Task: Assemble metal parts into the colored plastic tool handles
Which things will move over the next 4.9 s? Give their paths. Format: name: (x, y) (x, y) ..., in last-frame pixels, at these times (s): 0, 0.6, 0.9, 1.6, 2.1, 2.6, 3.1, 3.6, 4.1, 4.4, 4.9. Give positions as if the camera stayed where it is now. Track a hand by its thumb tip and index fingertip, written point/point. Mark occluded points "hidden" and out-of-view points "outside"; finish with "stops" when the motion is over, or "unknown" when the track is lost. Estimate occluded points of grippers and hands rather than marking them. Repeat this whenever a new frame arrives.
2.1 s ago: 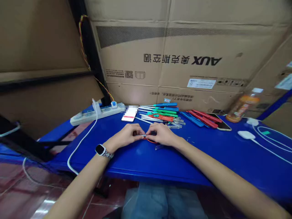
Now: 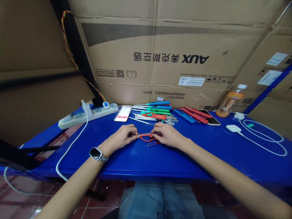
left hand: (140, 136)/(137, 138) (140, 136)/(138, 139) (140, 135)/(139, 137) (148, 134)/(150, 136) stops

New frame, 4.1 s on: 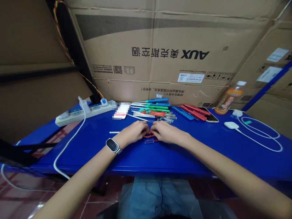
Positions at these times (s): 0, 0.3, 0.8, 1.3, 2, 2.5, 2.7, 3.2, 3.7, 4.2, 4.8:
orange handle body with metal tube: (150, 134) (151, 134) (152, 135) (149, 134) (149, 133) (150, 133) (150, 133) (151, 134) (151, 132) (153, 131) (162, 130)
left hand: (147, 132)/(148, 134) (147, 132)/(148, 135) (147, 132)/(148, 135) (141, 133)/(142, 132) (145, 132)/(144, 133) (146, 132)/(146, 134) (147, 132)/(147, 134) (144, 133)/(147, 135) (145, 131)/(147, 133) (146, 130)/(147, 132) (148, 125)/(147, 127)
right hand: (154, 132)/(153, 136) (153, 130)/(152, 134) (153, 131)/(151, 133) (153, 133)/(151, 134) (153, 131)/(152, 134) (152, 131)/(152, 133) (153, 131)/(152, 133) (153, 132)/(151, 134) (152, 130)/(151, 131) (158, 138)/(155, 136) (163, 117)/(162, 117)

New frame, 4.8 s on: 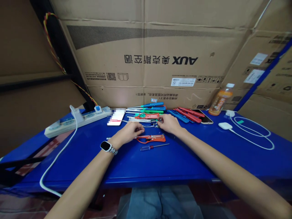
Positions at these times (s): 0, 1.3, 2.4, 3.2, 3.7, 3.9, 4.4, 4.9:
green plastic trigger: hidden hidden (150, 141) (151, 131) (150, 124) (151, 125) (148, 131) (146, 136)
left hand: (144, 131)/(144, 133) (149, 129)/(148, 131) (147, 126)/(146, 126) (151, 134)/(151, 130) (148, 125)/(148, 124) (147, 126)/(149, 125) (145, 129)/(148, 130) (144, 135)/(145, 137)
right hand: (159, 122)/(158, 121) (158, 118)/(160, 113) (149, 129)/(148, 128) (152, 128)/(153, 129) (152, 128)/(151, 124) (152, 127)/(152, 131) (152, 133)/(151, 134) (155, 138)/(154, 141)

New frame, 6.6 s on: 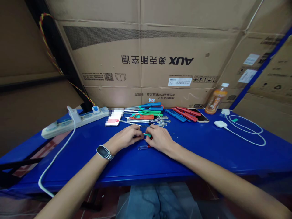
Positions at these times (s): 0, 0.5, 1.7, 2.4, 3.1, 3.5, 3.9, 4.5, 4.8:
orange handle cover half: (145, 117) (145, 117) (145, 117) (145, 117) (145, 117) (145, 117) (141, 117) (148, 124) (147, 134)
left hand: (142, 138)/(142, 140) (143, 137)/(143, 140) (145, 140)/(146, 137) (141, 138)/(141, 141) (140, 137)/(140, 140) (138, 136)/(140, 134) (138, 136)/(138, 134) (139, 113)/(137, 119) (137, 120)/(136, 126)
right hand: (149, 136)/(147, 135) (149, 135)/(149, 135) (154, 139)/(149, 136) (150, 138)/(148, 134) (148, 138)/(146, 139) (143, 117)/(143, 116) (142, 117)/(143, 117) (153, 125)/(151, 129) (150, 137)/(150, 134)

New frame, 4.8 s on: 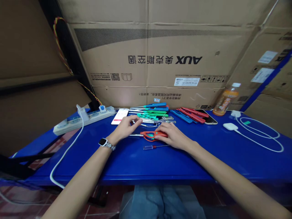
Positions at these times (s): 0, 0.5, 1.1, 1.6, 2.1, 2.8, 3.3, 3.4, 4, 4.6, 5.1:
orange handle body with metal tube: (153, 137) (153, 138) (155, 136) (155, 137) (155, 136) (156, 136) (155, 134) (155, 134) (155, 133) (154, 124) (137, 127)
orange handle cover half: (153, 134) (154, 136) (156, 135) (156, 135) (157, 134) (158, 135) (158, 133) (158, 133) (157, 133) (157, 126) (136, 129)
green plastic trigger: (151, 136) (151, 137) (152, 137) (152, 137) (152, 137) (153, 137) (153, 136) (153, 136) (153, 130) (153, 124) (136, 123)
left hand: (143, 120)/(141, 126) (143, 135)/(145, 134) (145, 137)/(145, 137) (143, 137)/(144, 137) (143, 138)/(144, 137) (146, 137)/(146, 136) (143, 135)/(145, 134) (142, 137)/(147, 133) (148, 133)/(147, 133) (146, 115)/(144, 120) (142, 110)/(143, 113)
right hand: (155, 137)/(155, 134) (154, 140)/(153, 135) (156, 139)/(154, 134) (157, 139)/(155, 135) (157, 140)/(155, 135) (159, 140)/(159, 135) (159, 139)/(160, 135) (159, 139)/(160, 135) (159, 136)/(160, 136) (159, 127)/(160, 130) (152, 126)/(153, 131)

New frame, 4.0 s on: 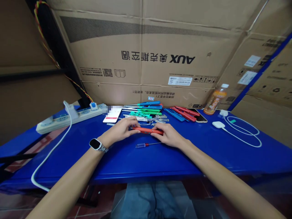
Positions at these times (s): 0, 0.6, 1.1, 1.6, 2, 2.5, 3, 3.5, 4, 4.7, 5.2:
orange handle body with metal tube: (148, 131) (147, 122) (130, 125) (121, 117) (129, 123) (132, 123) (135, 126) (140, 127) stops
orange handle cover half: (149, 130) (148, 124) (130, 128) (122, 117) (130, 123) (132, 123) (134, 126) (140, 127) stops
green plastic trigger: (146, 129) (146, 122) (129, 121) hidden hidden hidden hidden hidden hidden hidden hidden
small metal collar: hidden hidden hidden hidden hidden (159, 109) (161, 116) (147, 123) (147, 124) (146, 125) (144, 127)
left hand: (141, 131)/(140, 131) (139, 113)/(137, 118) (135, 107)/(136, 111) (130, 114)/(127, 120) (135, 122)/(132, 126) (139, 122)/(135, 128) (141, 126)/(138, 132) (147, 129)/(147, 123) (142, 129)/(145, 115) (141, 129)/(146, 114) (143, 130)/(147, 117)
right hand: (152, 134)/(154, 134) (152, 125)/(153, 129) (146, 124)/(146, 129) (144, 116)/(144, 116) (144, 115)/(144, 116) (157, 109)/(158, 113) (161, 112)/(162, 114) (145, 124)/(147, 123) (145, 124)/(148, 125) (144, 125)/(150, 127) (142, 126)/(148, 127)

